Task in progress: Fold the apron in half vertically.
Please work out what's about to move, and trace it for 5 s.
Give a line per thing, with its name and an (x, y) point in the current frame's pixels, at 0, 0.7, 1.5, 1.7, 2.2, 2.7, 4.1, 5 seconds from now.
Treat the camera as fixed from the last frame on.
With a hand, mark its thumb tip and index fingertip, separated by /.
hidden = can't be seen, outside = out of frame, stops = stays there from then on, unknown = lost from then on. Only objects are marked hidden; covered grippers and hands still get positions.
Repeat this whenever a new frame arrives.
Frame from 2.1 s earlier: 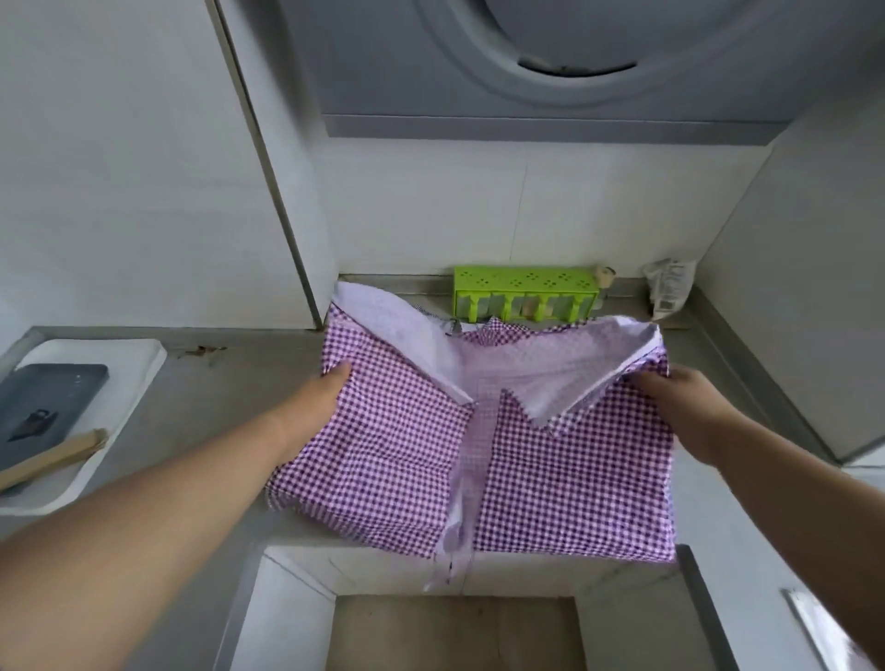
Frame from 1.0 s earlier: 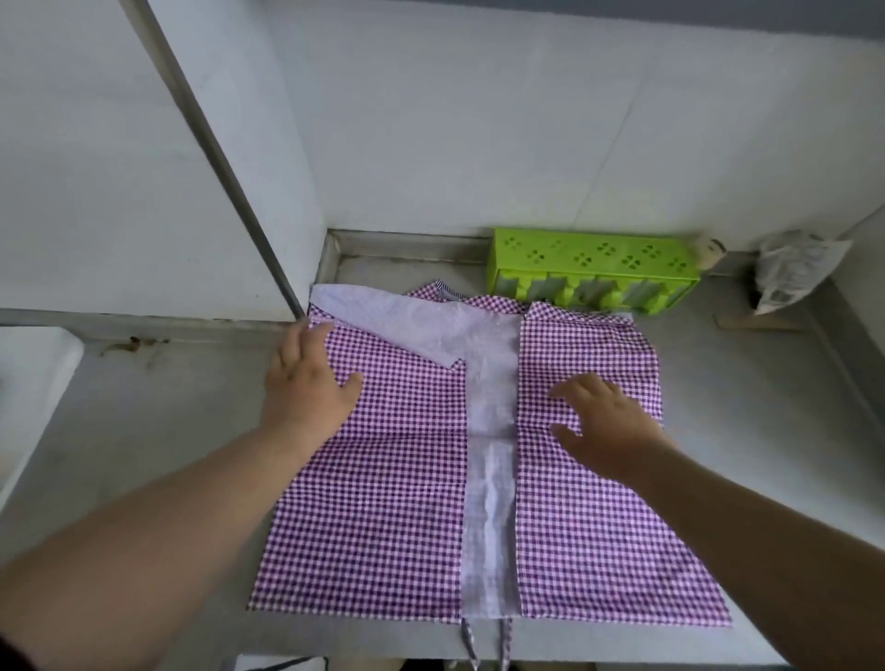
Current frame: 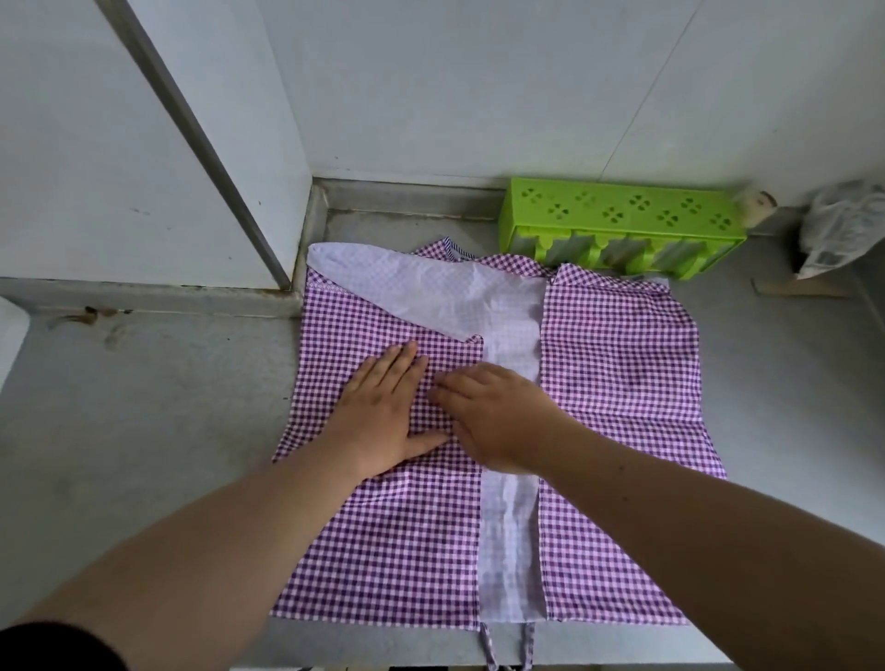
purple gingham apron: (501, 445) (502, 437) (517, 456) (518, 456) (524, 461) (548, 548) (496, 476) (506, 460)
left hand: (449, 427)/(420, 349) (452, 422)/(427, 349) (440, 630)/(444, 508) (412, 598)/(447, 518) (378, 597)/(445, 521) outside (366, 373)/(352, 373) (443, 489)/(456, 387)
right hand: (454, 422)/(434, 387) (516, 483)/(511, 427) (611, 600)/(594, 545) (633, 598)/(599, 544) (646, 599)/(608, 535) outside/(651, 650) (612, 371)/(594, 363) (500, 298)/(498, 304)

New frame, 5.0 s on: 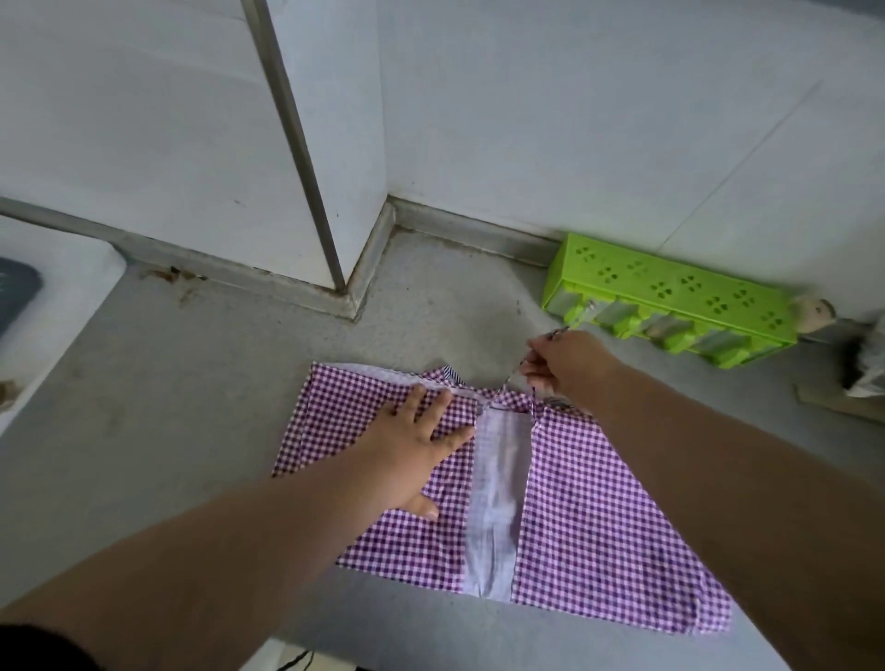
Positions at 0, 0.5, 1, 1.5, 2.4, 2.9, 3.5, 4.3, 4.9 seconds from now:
purple gingham apron: (501, 498) (515, 500) (506, 492) (502, 495) (502, 497) (500, 501) (496, 497) (515, 489) (490, 482)
left hand: (435, 509)/(470, 416) (371, 416)/(353, 411) (292, 508)/(281, 509) (313, 507)/(303, 523) (324, 516)/(319, 521) (353, 496)/(347, 456) (410, 539)/(477, 443) (484, 499)/(473, 400) (336, 477)/(293, 448)
right hand: (531, 343)/(528, 349) (435, 526)/(426, 482) (435, 528)/(432, 480) (435, 528)/(433, 486) (435, 532)/(431, 483) (444, 487)/(442, 468) (527, 529)/(532, 431) (567, 539)/(586, 449) (515, 563)/(517, 472)

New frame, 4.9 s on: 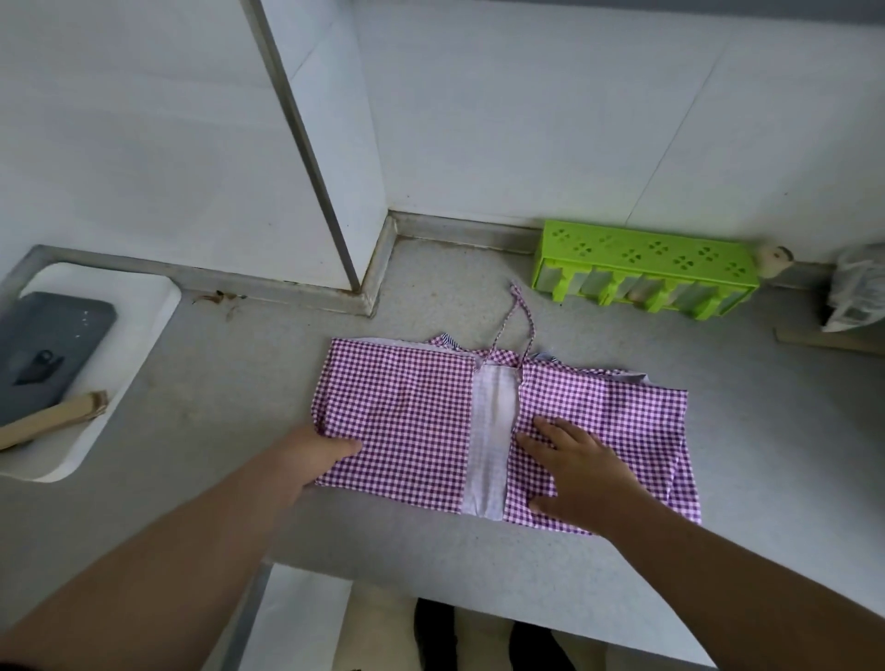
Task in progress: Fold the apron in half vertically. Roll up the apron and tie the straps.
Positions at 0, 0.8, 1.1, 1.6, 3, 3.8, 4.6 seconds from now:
purple gingham apron: (498, 436) (514, 423) (556, 436) (564, 446) (559, 448) (565, 424) (549, 414)
left hand: (367, 442)/(329, 427) (449, 360)/(463, 321) (593, 502)/(583, 474) (509, 492)/(531, 415) (476, 509)/(508, 404) unknown
right hand: (525, 498)/(520, 423) (567, 460)/(573, 414) (634, 427)/(626, 429) (657, 467)/(676, 424) (598, 479)/(621, 427) (615, 472)/(607, 457) (537, 403)/(542, 357)

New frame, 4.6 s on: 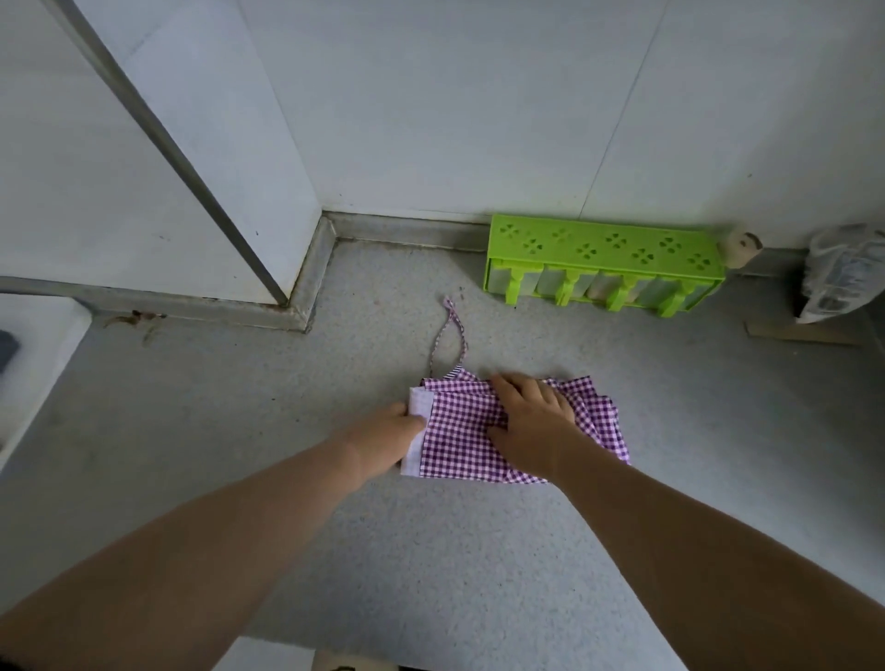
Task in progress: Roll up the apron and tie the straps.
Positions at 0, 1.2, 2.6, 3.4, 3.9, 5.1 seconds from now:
purple gingham apron: (501, 432) (502, 439) (500, 442) (502, 440) (500, 436) (500, 464)
left hand: (419, 413)/(410, 412) (407, 429)/(400, 432) (464, 432)/(464, 377) (442, 419)/(444, 410) (439, 416)/(446, 404) (414, 380)/(450, 380)
right hand: (485, 421)/(491, 369) (500, 410)/(503, 399) (478, 404)/(474, 384) (466, 378)/(459, 373) (500, 368)/(487, 365) (480, 402)/(489, 430)

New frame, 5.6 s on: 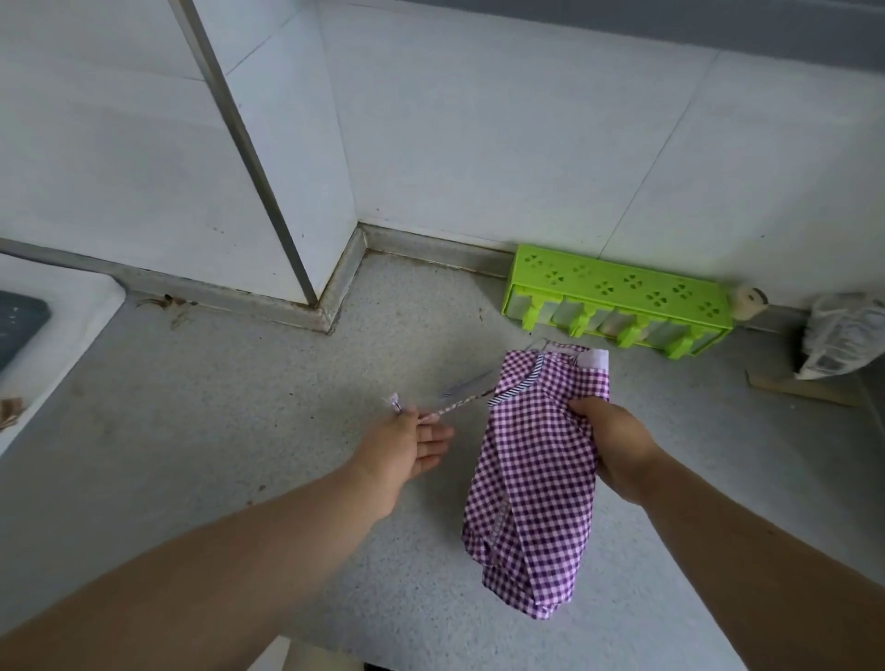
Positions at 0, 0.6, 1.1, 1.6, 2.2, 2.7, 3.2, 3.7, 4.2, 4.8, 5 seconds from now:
purple gingham apron: (536, 477) (533, 517) (526, 518) (519, 517) (516, 519) (518, 517) (520, 521) (523, 524) (507, 512) stops
left hand: (411, 407)/(437, 420) (563, 432)/(541, 442) (535, 433)/(550, 451) (557, 437)/(562, 452) (576, 470)/(555, 456) (577, 468)/(559, 468) (578, 481)/(581, 484) (590, 476)/(591, 479) (581, 471)/(570, 469) (575, 460)/(568, 459) (576, 453)/(567, 451)
right hand: (569, 403)/(564, 406) (565, 433)/(561, 457) (566, 428)/(562, 452) (561, 442)/(560, 466) (594, 476)/(580, 482) (611, 487)/(618, 507) (594, 467)/(598, 478) (592, 485)/(594, 470) (627, 498)/(610, 495) (580, 478)/(579, 460) (573, 474)/(597, 474)

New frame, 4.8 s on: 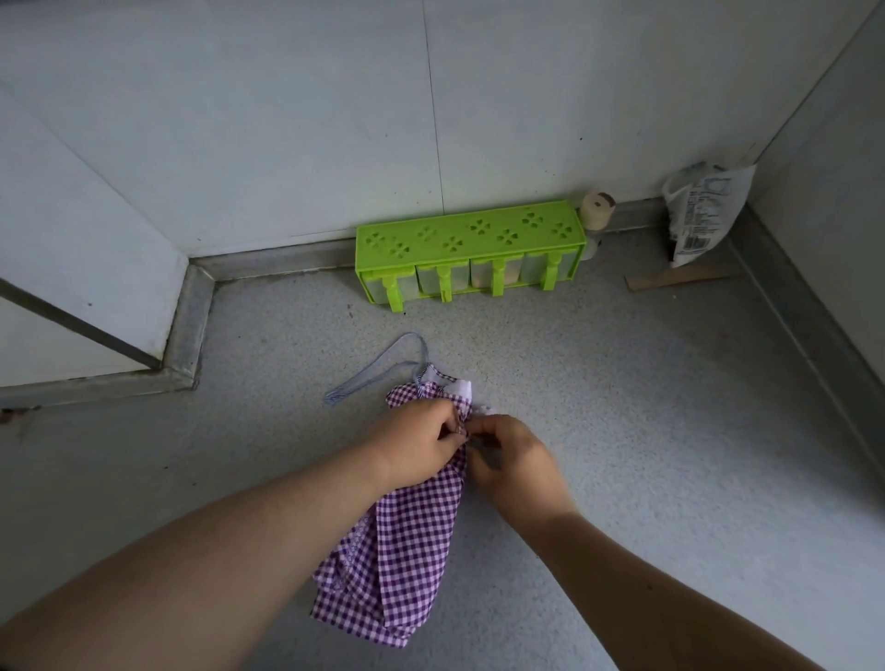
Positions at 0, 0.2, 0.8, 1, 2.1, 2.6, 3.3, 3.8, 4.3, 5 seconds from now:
purple gingham apron: (404, 515) (405, 516) (418, 526) (407, 527) (405, 528) (406, 530) (410, 530) stops
left hand: (463, 432)/(453, 435) (462, 425)/(451, 428) (453, 431)/(443, 436) (449, 436)/(441, 445) (450, 427)/(449, 436) (452, 431)/(451, 439) (439, 418)/(444, 428) (457, 427)/(459, 437) (466, 433)/(467, 435) (462, 434)/(475, 434)
right hand: (469, 451)/(463, 432) (461, 449)/(482, 441) (459, 445)/(471, 448) (457, 447)/(463, 444) (459, 441)/(482, 461) (452, 451)/(471, 465) (499, 486)/(468, 468) (493, 434)/(481, 445) (477, 435)/(465, 433) (474, 454)/(464, 458)

